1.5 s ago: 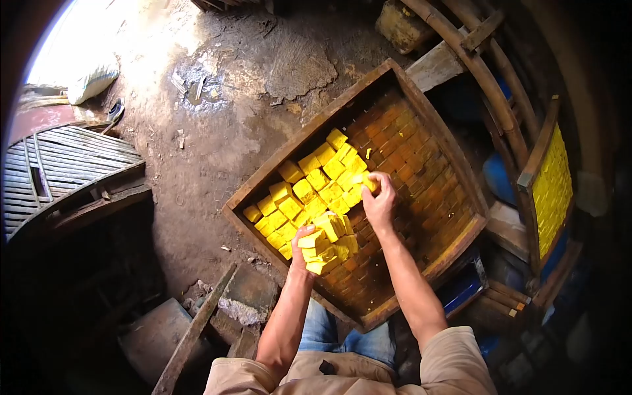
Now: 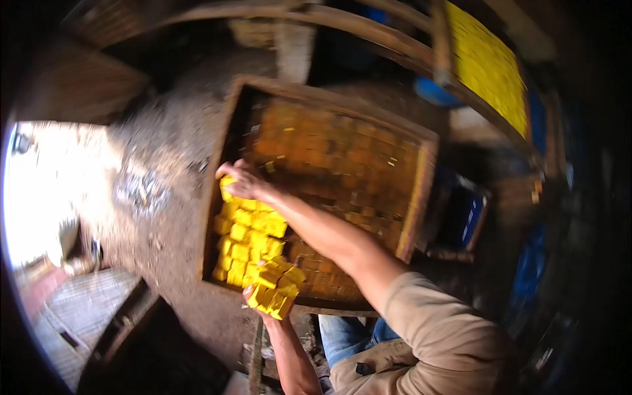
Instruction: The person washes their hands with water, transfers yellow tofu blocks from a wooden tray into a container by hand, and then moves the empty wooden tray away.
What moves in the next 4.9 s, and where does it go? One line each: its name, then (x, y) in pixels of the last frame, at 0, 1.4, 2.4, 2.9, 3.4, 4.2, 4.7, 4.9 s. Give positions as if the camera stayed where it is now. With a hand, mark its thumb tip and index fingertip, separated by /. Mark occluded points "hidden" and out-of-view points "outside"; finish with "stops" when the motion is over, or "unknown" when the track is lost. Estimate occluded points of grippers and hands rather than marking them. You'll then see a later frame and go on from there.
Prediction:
stack of yellow tofu blocks: (275, 287) (464, 246) (466, 234) (462, 236) (460, 234) (464, 227) (460, 237) (464, 234)
left hand: (245, 285)/(262, 262) (459, 239)/(460, 236) (458, 218)/(468, 223) (456, 226)/(457, 227) (453, 225)/(455, 225) (459, 215)/(462, 216) (460, 219)/(451, 217) (464, 222)/(456, 219)
right hand: (226, 189)/(217, 177) (429, 204)/(428, 199) (468, 243)/(470, 226) (440, 198)/(445, 194) (435, 198)/(440, 195) (466, 225)/(462, 216) (439, 204)/(444, 200) (426, 198)/(431, 194)

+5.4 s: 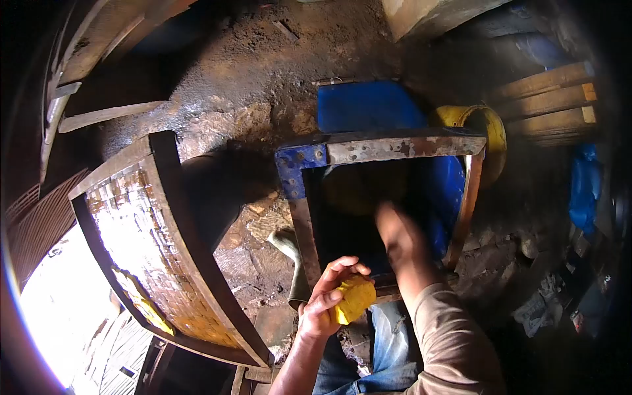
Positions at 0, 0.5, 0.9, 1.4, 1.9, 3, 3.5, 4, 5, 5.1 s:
stack of yellow tofu blocks: (354, 298) (369, 254) hidden hidden hidden hidden hidden hidden hidden hidden
stack of yellow tofu blocks: hidden hidden hidden hidden (130, 280) (130, 280) (123, 282) (123, 272) (145, 334) (145, 338)
left hand: (336, 296)/(355, 259) (351, 246)/(357, 216) (345, 258)/(344, 230) (303, 334)/(312, 301) (197, 374)/(193, 359) (135, 331)/(133, 323) (133, 329)/(132, 321) (131, 329)/(131, 321) (132, 335)/(131, 326) (132, 338)/(129, 328)
right hand: (344, 166)/(356, 154) (368, 264)/(367, 223) (344, 186)/(344, 167) (369, 192)/(368, 176) (229, 349)/(220, 339) (127, 289)/(119, 280) (122, 291)/(113, 285) (114, 279)/(110, 264) (125, 296)/(117, 290) (125, 296)/(116, 292)

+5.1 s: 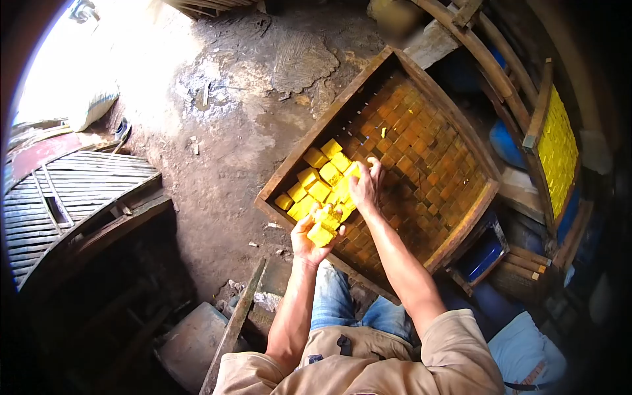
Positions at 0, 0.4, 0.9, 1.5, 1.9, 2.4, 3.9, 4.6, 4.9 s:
stack of yellow tofu blocks: (323, 227) (313, 225) (302, 222) (315, 215) (309, 238) (311, 244) (306, 233) (308, 263) (297, 266)
handful of yellow tofu blocks: hidden hidden hidden hidden hidden hidden hidden (331, 222) (331, 204)
left hand: (310, 216)/(316, 202) (296, 222)/(306, 204) (283, 223)/(293, 203) (294, 208)/(305, 193) (280, 234)/(299, 216) (280, 235)/(295, 219) (280, 219)/(300, 207) (283, 249)/(303, 240) (271, 256)/(292, 246)
right hand: (358, 172)/(362, 161) (338, 167)/(346, 153) (327, 151)/(336, 136) (314, 232)/(319, 201) (346, 208)/(350, 199) (336, 200)/(341, 183) (340, 194)/(324, 167) (335, 223)/(338, 211) (330, 207)/(334, 192)

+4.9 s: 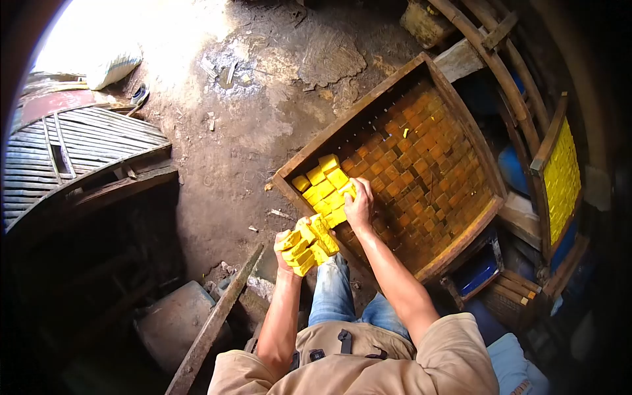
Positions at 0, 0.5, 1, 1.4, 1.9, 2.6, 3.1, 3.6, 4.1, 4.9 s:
stack of yellow tofu blocks: (309, 245) (303, 247) (297, 248) (298, 253) (347, 268) (472, 305) (457, 291) (466, 291) (466, 291) (467, 296)
handful of yellow tofu blocks: (349, 191) (338, 177) (329, 165) (321, 165) (422, 215) (463, 268) hidden hidden hidden hidden
left hand: (286, 229)/(309, 223) (281, 231)/(303, 224) (272, 235)/(294, 226) (270, 242)/(292, 232) (331, 253)/(354, 243) (473, 293)/(474, 296) (457, 282)/(456, 286) (465, 282)/(467, 285) (466, 280)/(466, 284) (470, 285)/(469, 288)
right hand: (347, 193)/(354, 179) (336, 182)/(340, 168) (325, 164)/(334, 154) (307, 172)/(327, 156) (436, 216)/(426, 201) (461, 269)/(465, 262) (439, 252)/(443, 245) (443, 247)/(447, 242) (458, 251)/(460, 247) (460, 262)/(464, 255)

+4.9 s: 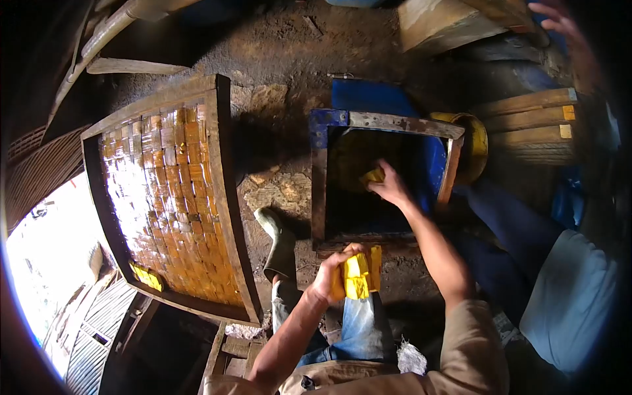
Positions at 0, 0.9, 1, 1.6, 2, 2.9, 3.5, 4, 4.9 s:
stack of yellow tofu blocks: (358, 274) (355, 252) (359, 245) (385, 197) (379, 184) (345, 250) (350, 245) (371, 207) hidden
left hand: (349, 252)/(363, 250) (334, 237)/(353, 232) (340, 229)/(357, 225) (346, 207)/(349, 201) (347, 212)/(347, 198) (338, 250)/(350, 236) (342, 244)/(356, 223) (345, 192)/(361, 184) (320, 253)/(329, 238)
right hand: (367, 187)/(370, 168) (375, 186)/(375, 178) (379, 217)/(379, 197) (389, 185)/(377, 183) (375, 179)/(376, 168) (365, 163)/(365, 151) (368, 163)/(368, 151) (364, 221)/(367, 196) (424, 158)/(426, 144)

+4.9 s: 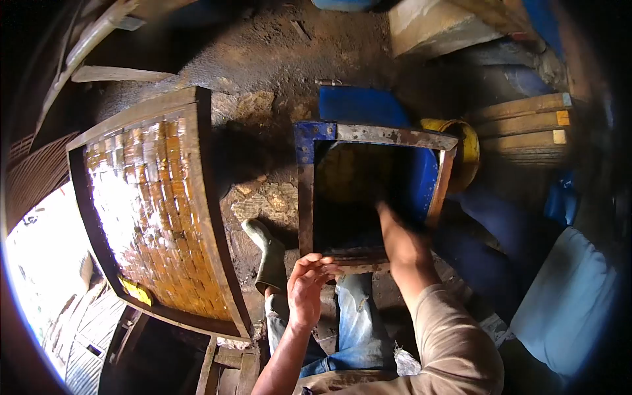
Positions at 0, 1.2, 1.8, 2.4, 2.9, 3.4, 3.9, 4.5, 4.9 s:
small stack of yellow tofu blocks: (129, 286) (129, 286) (124, 290) (142, 323) (145, 319) (145, 327) (149, 334) stops
left hand: (309, 274)/(317, 257) (131, 328)/(130, 319) (129, 328)/(127, 319) (133, 331)/(131, 325) (135, 325)/(132, 321) (136, 335)/(132, 328) (140, 343)/(136, 334) (143, 345)/(138, 337) (143, 347)/(139, 339)
right hand: (415, 169)/(417, 154) (120, 289)/(114, 286) (120, 301)/(116, 297) (126, 300)/(122, 299) (117, 317)/(111, 314) (129, 297)/(124, 296) (137, 305)/(133, 303) (143, 305)/(138, 300) (139, 309)/(137, 301)

